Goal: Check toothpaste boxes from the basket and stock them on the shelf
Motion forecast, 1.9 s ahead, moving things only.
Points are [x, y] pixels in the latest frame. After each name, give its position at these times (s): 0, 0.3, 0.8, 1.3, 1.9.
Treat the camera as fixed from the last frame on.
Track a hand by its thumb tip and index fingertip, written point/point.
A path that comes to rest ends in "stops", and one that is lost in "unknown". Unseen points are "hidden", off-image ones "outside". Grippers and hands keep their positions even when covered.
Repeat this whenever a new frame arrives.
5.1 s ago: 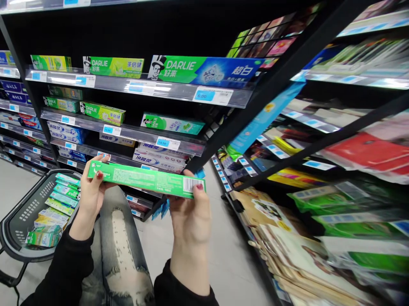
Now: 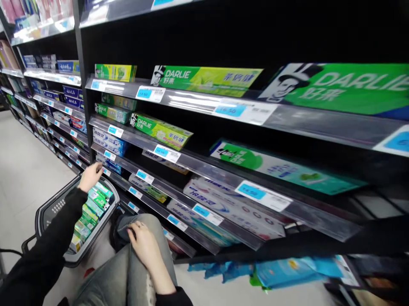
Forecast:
green Darlie double mint toothpaste box: [112, 112] [112, 112] [109, 109] [120, 127] [150, 177]
left hand: [104, 170]/[103, 165] [131, 118]/[133, 110] [121, 114]/[116, 108] unknown
right hand: [131, 229]/[127, 231] [134, 229]/[129, 232] [135, 226]/[130, 229] [134, 227]/[129, 229] [160, 203]/[149, 190]

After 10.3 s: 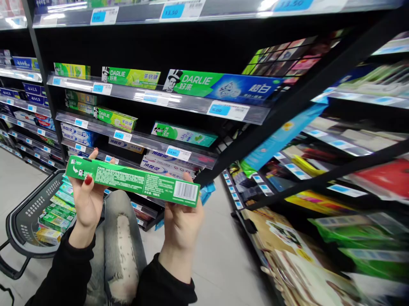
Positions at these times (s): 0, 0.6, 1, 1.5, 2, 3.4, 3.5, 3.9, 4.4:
green Darlie double mint toothpaste box: [131, 181] [136, 183] [137, 183] [139, 185] [136, 200] [136, 181] stops
left hand: [92, 173]/[81, 156] [99, 175]/[84, 157] [99, 175]/[84, 156] [99, 189]/[83, 152] [93, 186]/[73, 165] [99, 175]/[93, 154] stops
right hand: [169, 195]/[179, 175] [179, 201]/[182, 175] [179, 200]/[182, 174] [176, 209]/[198, 181] [184, 226]/[203, 196] [168, 186]/[177, 174] [167, 185]/[175, 175] [168, 186]/[174, 175] [170, 186]/[175, 176]

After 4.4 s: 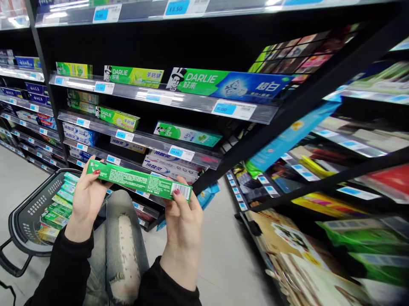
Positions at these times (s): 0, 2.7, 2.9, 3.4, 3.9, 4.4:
green Darlie double mint toothpaste box: [139, 180] [66, 200] hidden hidden hidden hidden
green and yellow Darlie tea toothpaste box: [117, 118] [117, 118] [117, 118] [125, 117] [132, 117] [123, 117]
left hand: [101, 172]/[95, 152] [69, 187]/[66, 183] [83, 147]/[83, 139] [129, 123]/[129, 114] [139, 124]/[139, 112] [176, 134]/[182, 125]
right hand: [173, 186]/[178, 176] [98, 205]/[99, 203] [98, 205]/[100, 202] [99, 203]/[99, 202] [100, 202]/[100, 202] [102, 200]/[101, 200]

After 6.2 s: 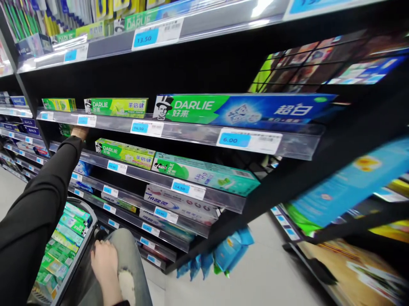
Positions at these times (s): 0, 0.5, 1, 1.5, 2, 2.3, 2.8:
green Darlie double mint toothpaste box: [69, 132] [68, 134] [38, 195] [84, 287] [72, 264] [89, 279] [96, 291]
left hand: [92, 131]/[92, 124] [72, 142]/[75, 135] [24, 234]/outside [37, 278]/[75, 238] [3, 289]/[62, 219] [45, 305]/[73, 226] outside/[74, 237]
right hand: [93, 249]/[94, 248] [93, 250]/[94, 248] [83, 239]/[80, 238] [75, 289]/[75, 261] outside/[129, 241] outside/[157, 247] outside/[175, 251]

